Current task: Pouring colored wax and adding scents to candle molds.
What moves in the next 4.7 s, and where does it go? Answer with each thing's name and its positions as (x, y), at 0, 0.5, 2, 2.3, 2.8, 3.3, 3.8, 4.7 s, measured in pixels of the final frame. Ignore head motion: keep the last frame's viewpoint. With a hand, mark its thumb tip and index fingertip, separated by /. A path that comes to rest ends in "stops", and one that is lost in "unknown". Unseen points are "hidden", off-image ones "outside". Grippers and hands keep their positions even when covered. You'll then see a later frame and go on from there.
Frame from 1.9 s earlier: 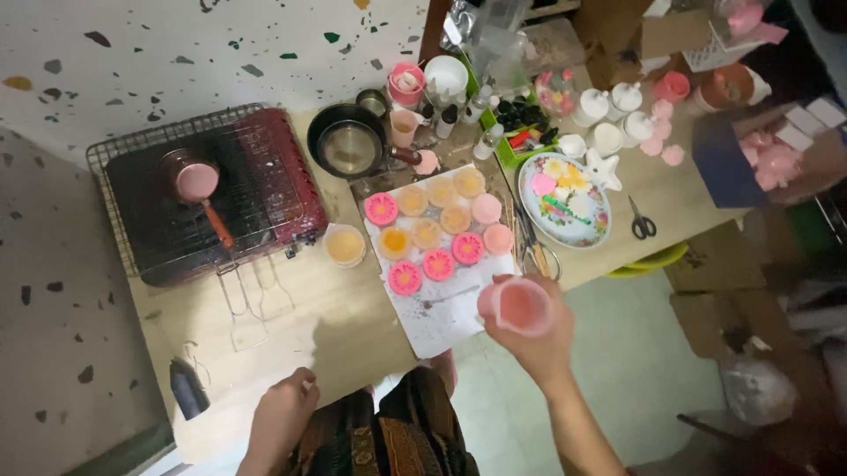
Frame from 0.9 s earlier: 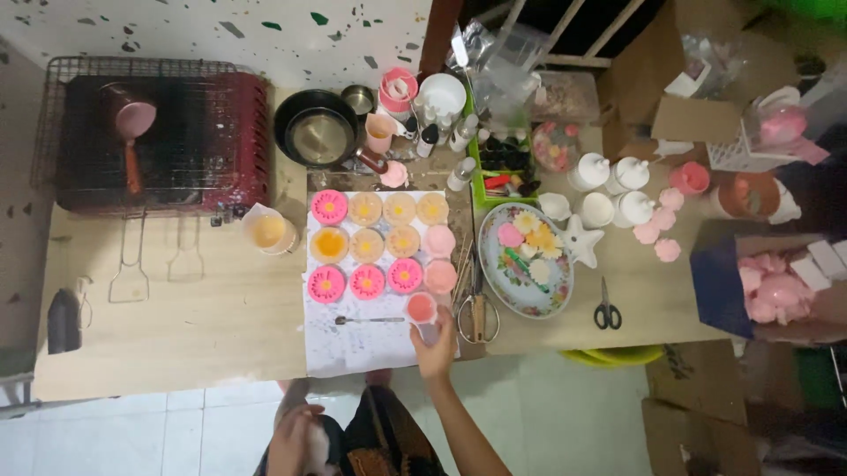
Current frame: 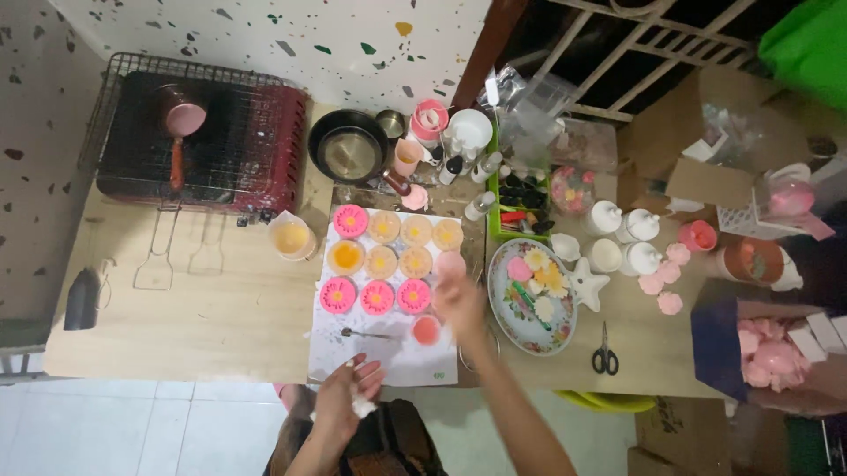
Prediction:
clear labeled fragrance bottle: (479, 206) (479, 206) (456, 191) stops
clear labeled fragrance bottle: (486, 167) (486, 167) (489, 215) (446, 310) (432, 334) (413, 355) (420, 354) (499, 208)
crumpled white tissue: (361, 405) (295, 449) hidden hidden hidden hidden hidden hidden
left hand: (349, 364)/(363, 358) (280, 401)/(295, 396) (425, 318)/(405, 279) (458, 335)/(437, 289) (443, 365)/(419, 326) (419, 380)/(416, 336) (414, 387)/(415, 337) (454, 375)/(449, 329)
right hand: (442, 292)/(443, 276) (483, 201)/(496, 196) (499, 211)/(522, 207) (460, 294)/(497, 302) (442, 308)/(472, 316) (447, 392)/(430, 329) (469, 369)/(478, 352) (512, 204)/(519, 200)

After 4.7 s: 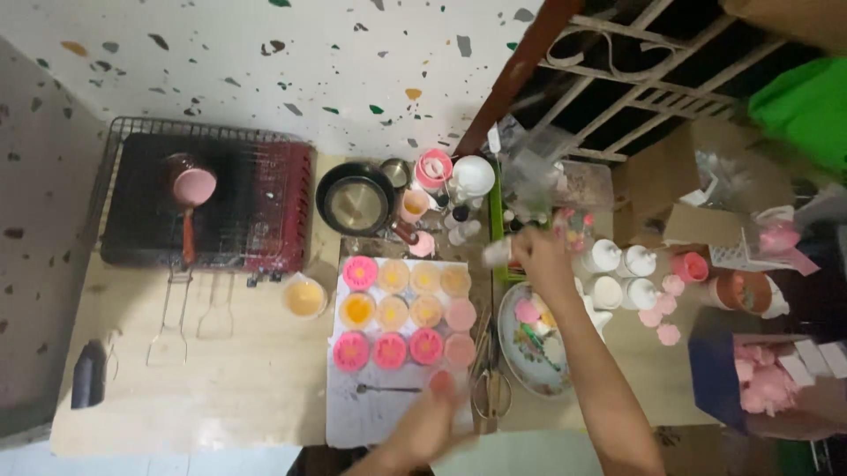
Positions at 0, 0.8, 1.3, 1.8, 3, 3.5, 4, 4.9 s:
clear labeled fragrance bottle: (463, 233) (464, 224) (463, 317) (481, 417) hidden (379, 412) (411, 391) (444, 405)
clear labeled fragrance bottle: (502, 251) (489, 212) stops
translucent bottle cap: hidden hidden (476, 303) (520, 404) (361, 397) stops
clear plastic pipette: hidden hidden hidden hidden hidden (586, 243) (517, 397) (483, 419)
right hand: (513, 246)/(520, 241) (464, 227)/(477, 223) (483, 303)/(496, 295) (533, 445)/(514, 386) (509, 297)/(505, 301) (598, 256)/(599, 244) (545, 408)/(546, 398) (501, 419)/(501, 416)

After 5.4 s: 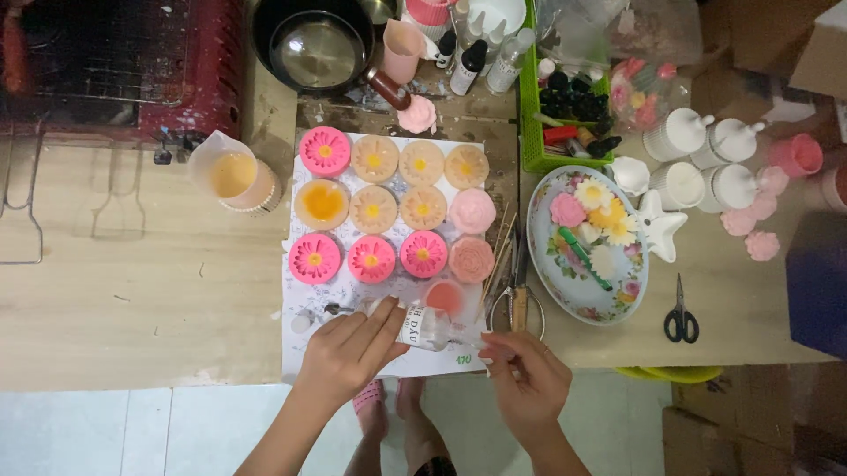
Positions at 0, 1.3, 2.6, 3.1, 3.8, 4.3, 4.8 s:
clear labeled fragrance bottle: (426, 328) (371, 304) (406, 323) (417, 328) (365, 312) (360, 323) (359, 323)
clear plastic pipette: (474, 342) (517, 330) (500, 355) (482, 353) (522, 338) (521, 346) (643, 260)
left hand: (405, 341)/(398, 307) (358, 321)/(341, 289) (390, 335)/(381, 304) (397, 334)/(391, 307) (355, 329)/(340, 296) (354, 340)/(336, 306) (357, 339)/(334, 303)
right hand: (494, 347)/(493, 333) (555, 344)/(555, 340) (539, 373)/(541, 357) (505, 357)/(506, 344) (561, 354)/(559, 349) (564, 368)/(565, 359) (666, 252)/(654, 261)

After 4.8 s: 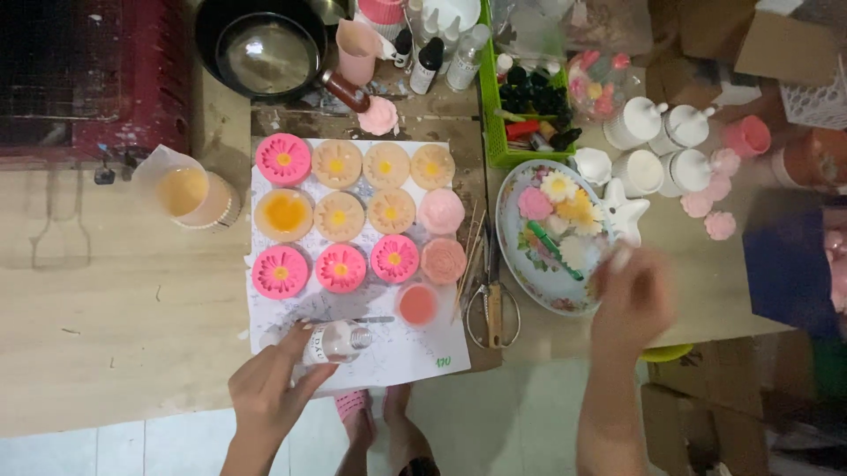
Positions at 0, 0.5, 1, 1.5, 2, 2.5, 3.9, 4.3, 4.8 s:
thin metal stirring spoon: (368, 320) (368, 320) (368, 320) (368, 320) (368, 320) hidden (345, 343) (370, 355) (432, 321)
clear labeled fragrance bottle: (332, 342) (311, 359) (205, 402) (200, 424) (302, 409) (405, 177) (456, 94) stops
translucent bottle cap: (269, 338) (256, 359) (244, 379) (232, 398) (304, 410) (437, 170) (472, 73) stops
clear plastic pipette: (606, 262) (597, 71) hidden hidden hidden hidden hidden hidden hidden
crumpled white tissue: hidden (278, 389) (171, 450) hidden hidden hidden (338, 428) (393, 420) hidden
left hand: (331, 360)/(304, 326) (329, 370)/(293, 338) (231, 408)/(177, 397) (216, 430)/(160, 416) (298, 433)/(266, 398) (349, 296)/(279, 250) (346, 390)/(347, 371) (377, 362)/(395, 362) (430, 339)/(411, 295)
right hand: (626, 253)/(616, 262) (595, 78)/(595, 78) (329, 422)/(325, 419) (260, 384)/(244, 360) (296, 385)/(295, 365) (456, 183)/(453, 154) (364, 378)/(373, 372) (420, 392)/(421, 377) (447, 326)/(443, 311)

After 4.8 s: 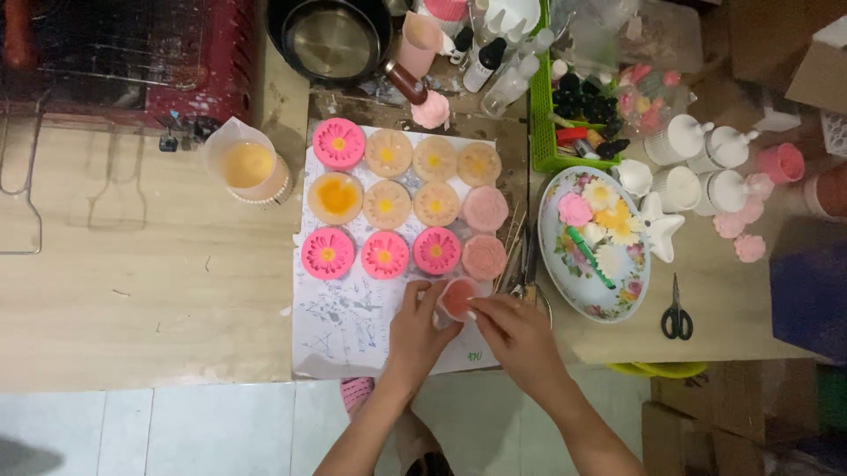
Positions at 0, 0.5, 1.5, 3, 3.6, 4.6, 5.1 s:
right hand: (481, 314)/(478, 299) (478, 321)/(475, 306) (477, 319)/(474, 306) (477, 321)/(476, 311) (474, 320)/(471, 308) (474, 324)/(468, 309) (468, 328)/(460, 315)

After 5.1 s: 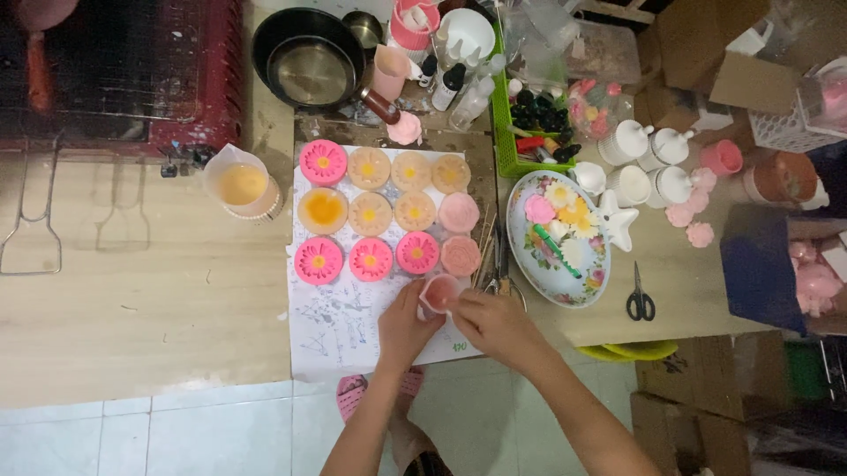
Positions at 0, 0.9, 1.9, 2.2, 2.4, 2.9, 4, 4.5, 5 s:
small plastic cup of pink wax: (441, 294) (441, 294) (435, 295) (437, 295) (436, 296) (435, 296) (431, 307) (288, 317) (85, 291)
thin metal stirring spoon: (449, 305) (450, 298) (445, 297) (443, 311) (443, 310) (445, 290) (453, 301) (334, 303) (107, 253)
left hand: (446, 316)/(425, 282) (438, 318)/(422, 283) (436, 317)/(418, 284) (436, 315)/(419, 283) (436, 317)/(419, 283) (436, 317)/(419, 283) (423, 315)/(414, 301) (274, 332)/(263, 321) (55, 305)/(64, 315)
right hand: (455, 322)/(447, 311) (455, 318)/(451, 308) (452, 315)/(446, 304) (452, 315)/(450, 310) (453, 316)/(451, 310) (457, 310)/(450, 299) (457, 308)/(460, 305) (337, 312)/(332, 304) (111, 273)/(127, 269)

